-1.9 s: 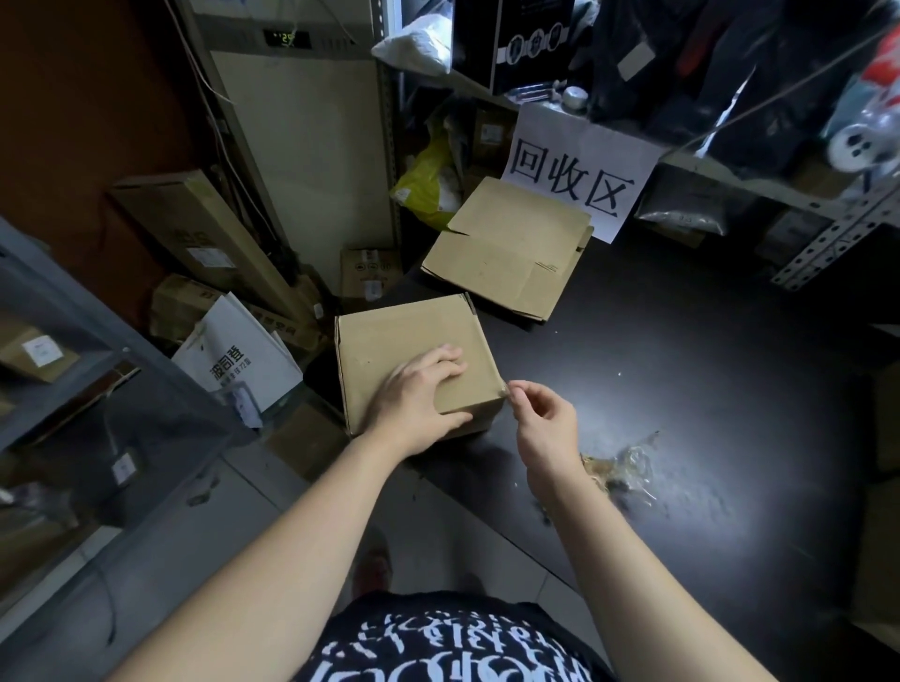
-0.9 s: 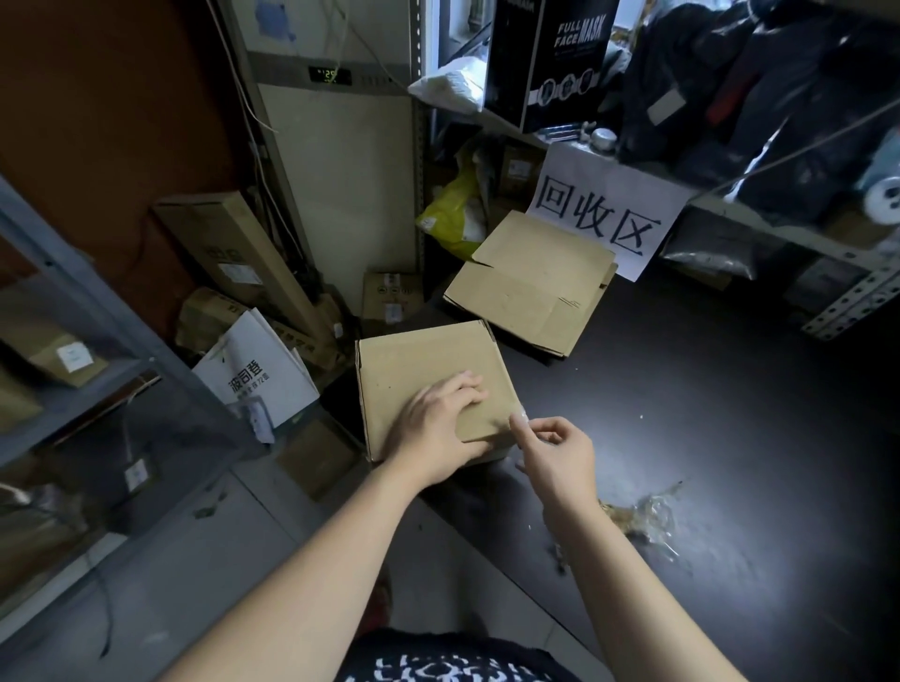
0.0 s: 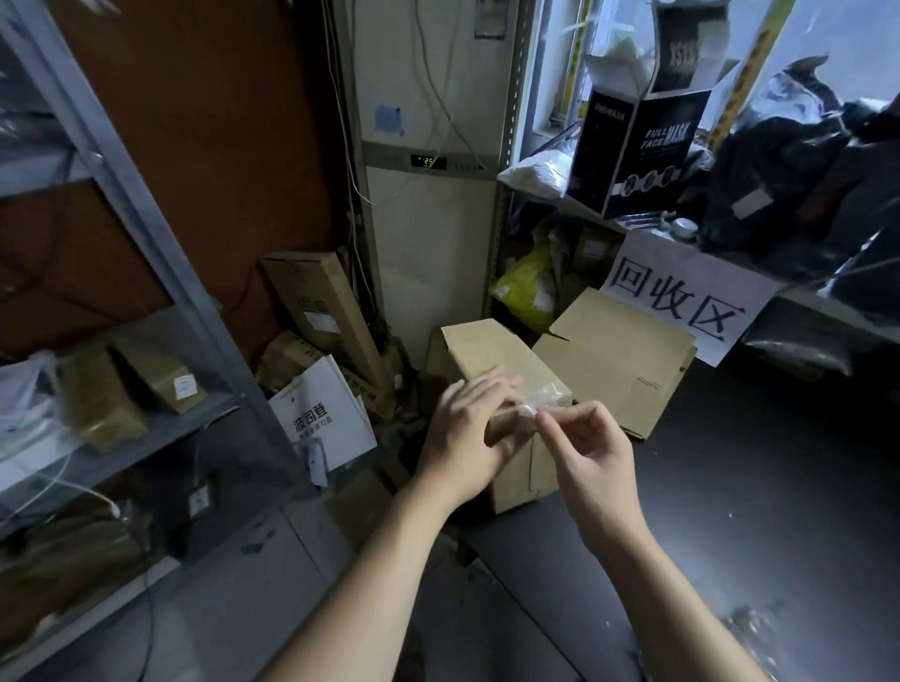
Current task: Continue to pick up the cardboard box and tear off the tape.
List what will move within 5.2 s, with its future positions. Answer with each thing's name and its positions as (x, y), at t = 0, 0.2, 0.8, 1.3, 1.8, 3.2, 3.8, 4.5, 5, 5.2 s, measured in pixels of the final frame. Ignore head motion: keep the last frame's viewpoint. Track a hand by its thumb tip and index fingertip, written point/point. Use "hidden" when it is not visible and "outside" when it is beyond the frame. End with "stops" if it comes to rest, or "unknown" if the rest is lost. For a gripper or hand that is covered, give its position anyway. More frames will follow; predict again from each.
small brown cardboard box: (506, 408) (509, 400) (520, 401) (519, 397) (521, 394) (528, 393) (525, 392) (542, 396) (540, 386) (541, 388)
clear packing tape strip: (532, 404) (534, 423) (567, 432) (555, 433) (558, 429) (556, 447) (553, 444) (584, 452) (619, 439) (613, 446)
left hand: (531, 421)/(520, 405) (533, 436)/(520, 420) (525, 443)/(519, 428) (552, 445)/(526, 427) (538, 443)/(528, 430) (538, 423)/(524, 422) (544, 428)/(524, 423) (543, 427)/(526, 423) (540, 418)/(530, 409) (543, 418)/(533, 410)
right hand: (540, 416)/(549, 430) (538, 434)/(555, 455) (589, 440)/(594, 460) (560, 444)/(564, 448) (565, 424)/(583, 428) (568, 446)/(569, 469) (560, 427)/(560, 460) (597, 449)/(602, 478) (636, 438)/(653, 423) (627, 445)/(620, 443)

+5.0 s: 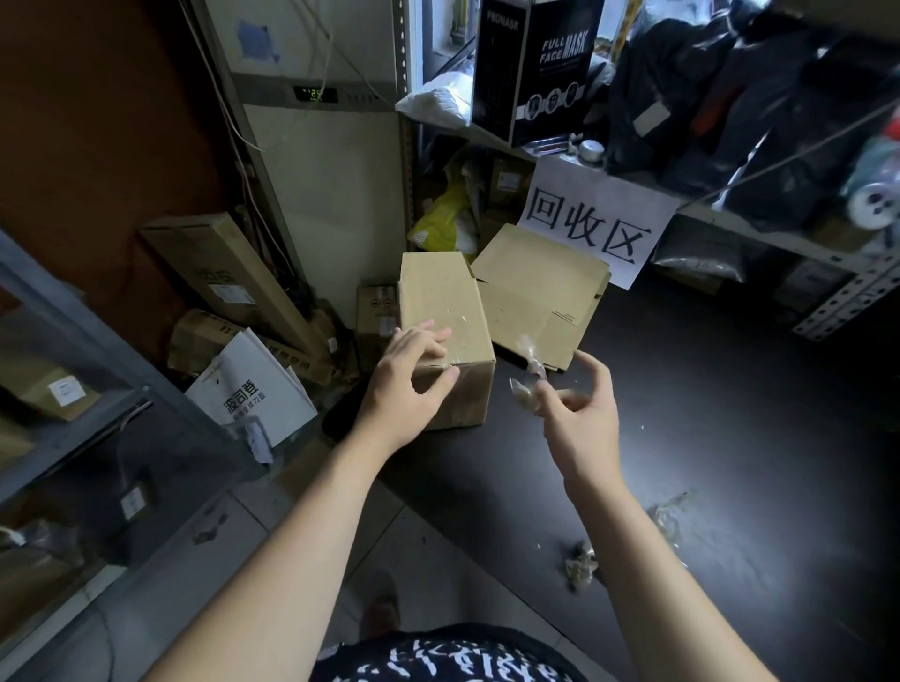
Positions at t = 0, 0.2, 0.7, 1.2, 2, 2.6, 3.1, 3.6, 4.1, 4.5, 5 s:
small brown cardboard box: (447, 337) (448, 339) (473, 349) (513, 377) (529, 403) (531, 404) (527, 399) (519, 384) (514, 379) (514, 379) (505, 383)
clear packing tape strip: (527, 380) (522, 387) (539, 413) (597, 498) (588, 542) (566, 527) stops
left hand: (450, 370)/(438, 362) (453, 370)/(441, 363) (480, 378)/(472, 376) (531, 410)/(524, 408) (539, 437)/(530, 434) (534, 434)/(527, 426) (535, 433)/(504, 375) (533, 421)/(506, 383) (534, 417)/(505, 377) (517, 374)/(513, 354) (522, 374)/(528, 368)
right hand: (544, 376)/(558, 359) (536, 383)/(528, 383) (559, 411)/(547, 405) (613, 496)/(606, 492) (604, 530)/(593, 550) (611, 505)/(627, 479) (593, 407)/(587, 389) (548, 376)/(533, 357) (543, 365)/(539, 365) (537, 377)/(551, 349) (527, 384)/(545, 350)

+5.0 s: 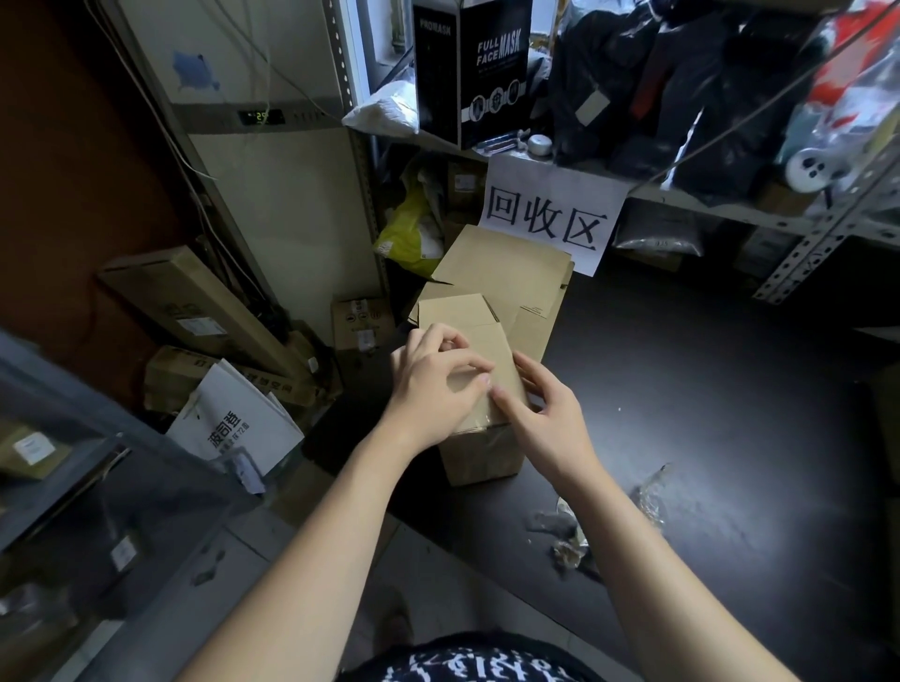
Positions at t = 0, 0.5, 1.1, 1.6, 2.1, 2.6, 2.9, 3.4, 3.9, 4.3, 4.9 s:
small brown cardboard box: (472, 385) (469, 380) (463, 383) (439, 375) (462, 367) (474, 358) (466, 357) (446, 356) (433, 362) (435, 361) (440, 359)
left hand: (488, 374)/(493, 368) (476, 368)/(485, 353) (470, 371)/(470, 371) (454, 372)/(439, 334) (396, 352)/(378, 309) (445, 362)/(435, 335) (452, 389)/(455, 331) (439, 398)/(436, 364) (427, 393)/(417, 365) (438, 392)/(432, 363) (445, 390)/(441, 368)
right hand: (493, 384)/(509, 348) (488, 385)/(509, 345) (466, 427)/(499, 353) (469, 404)/(492, 371) (498, 385)/(545, 349) (499, 384)/(519, 339) (486, 393)/(483, 361) (486, 387)/(488, 373) (485, 375)/(477, 364) (480, 374)/(477, 370) (494, 375)/(488, 375)

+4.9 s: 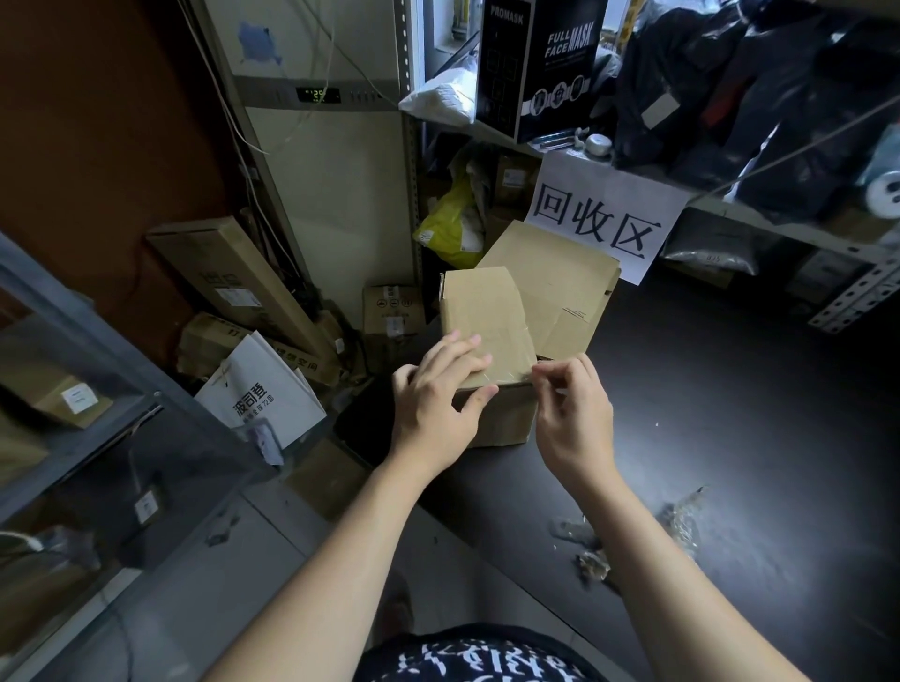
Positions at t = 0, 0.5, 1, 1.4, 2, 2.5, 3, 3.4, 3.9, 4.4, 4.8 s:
small brown cardboard box: (488, 354) (486, 360) (482, 369) (482, 375) (493, 375) (503, 363) (519, 364) (504, 366) (519, 359) (506, 373) (508, 373)
clear packing tape strip: hidden hidden hidden hidden hidden (517, 394) (543, 399) (548, 386) (555, 401) (569, 392) (588, 382)
left hand: (490, 386)/(487, 364) (484, 383)/(498, 372) (462, 388)/(464, 385) (452, 385)/(456, 390) (474, 418)/(480, 361) (527, 407)/(510, 364) (514, 412)/(521, 366) (511, 407)/(516, 363) (542, 400)/(537, 357) (546, 420)/(537, 379) (552, 429)/(530, 348)
right hand: (542, 376)/(536, 375) (531, 385)/(521, 357) (489, 387)/(493, 365) (476, 385)/(474, 364) (498, 390)/(490, 385) (538, 407)/(531, 412) (535, 407)/(549, 409) (556, 396)/(554, 392) (561, 406)/(576, 380) (584, 382)/(583, 385) (594, 394)/(587, 388)

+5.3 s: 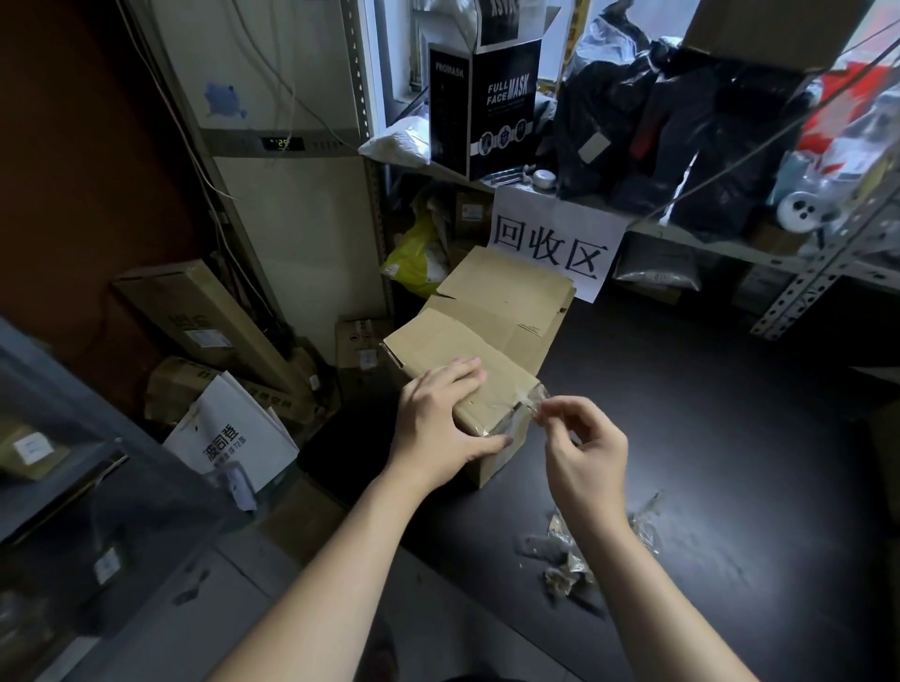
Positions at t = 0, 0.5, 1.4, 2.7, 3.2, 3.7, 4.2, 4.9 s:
clear packing tape strip: (529, 402) (525, 408) (517, 413) (507, 400) stops
left hand: (508, 438)/(484, 370) (504, 436)/(486, 367) (503, 452)/(485, 387) (494, 424)/(454, 362) stops
right hand: (551, 416)/(542, 407) (536, 420)/(534, 423) (505, 412)/(511, 399) (511, 385)/(510, 390) (516, 376)/(514, 383) (509, 388)/(510, 385) (511, 386)/(506, 389) (505, 386)/(499, 367)

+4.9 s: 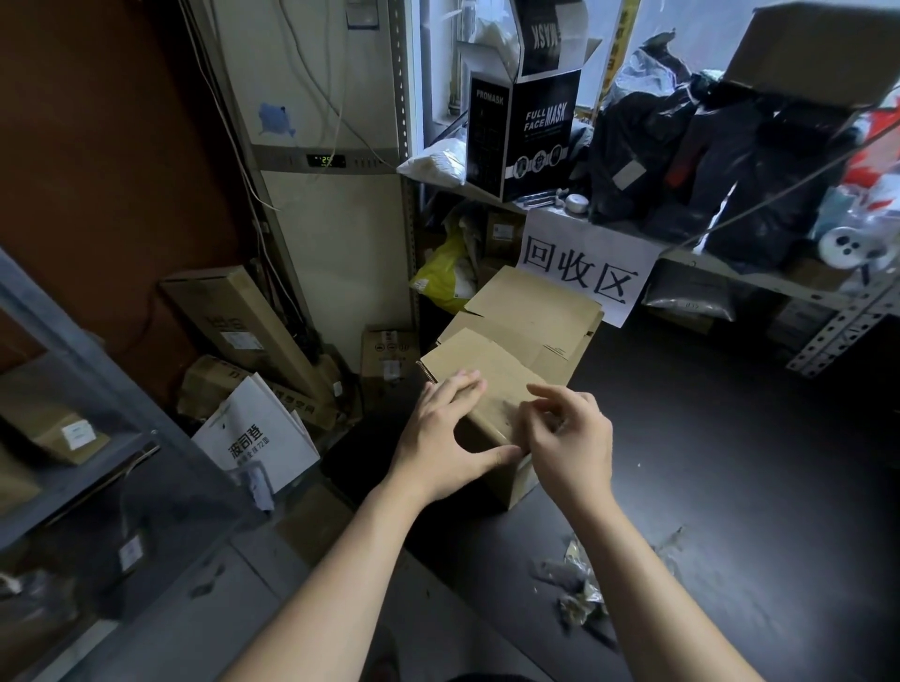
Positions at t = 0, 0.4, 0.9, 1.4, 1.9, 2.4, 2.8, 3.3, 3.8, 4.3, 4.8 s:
small brown cardboard box: (489, 408) (501, 405) (510, 414) (520, 424) (535, 424) (532, 419) (531, 411) (532, 404) (530, 403) (530, 406) (530, 392)
clear packing tape strip: (526, 422) (561, 427) (557, 443) (574, 466) (614, 458) (603, 454) (599, 446) (629, 447) (602, 452) (595, 446) (564, 436)
left hand: (520, 443)/(483, 376) (533, 437)/(485, 372) (546, 453)/(494, 375) (571, 459)/(498, 382) (580, 459)/(515, 381) (577, 452)/(518, 389) (579, 446)/(520, 389) (580, 442)/(526, 385) (574, 442)/(522, 383) (571, 446)/(522, 385) (532, 431)/(480, 362)
right hand: (530, 408)/(525, 387) (575, 420)/(577, 414) (562, 444)/(562, 433) (574, 470)/(575, 466) (610, 480)/(613, 477) (585, 456)/(593, 425) (591, 455)/(592, 461) (604, 462)/(603, 452) (578, 443)/(579, 441) (579, 439)/(574, 429) (559, 432)/(554, 428)

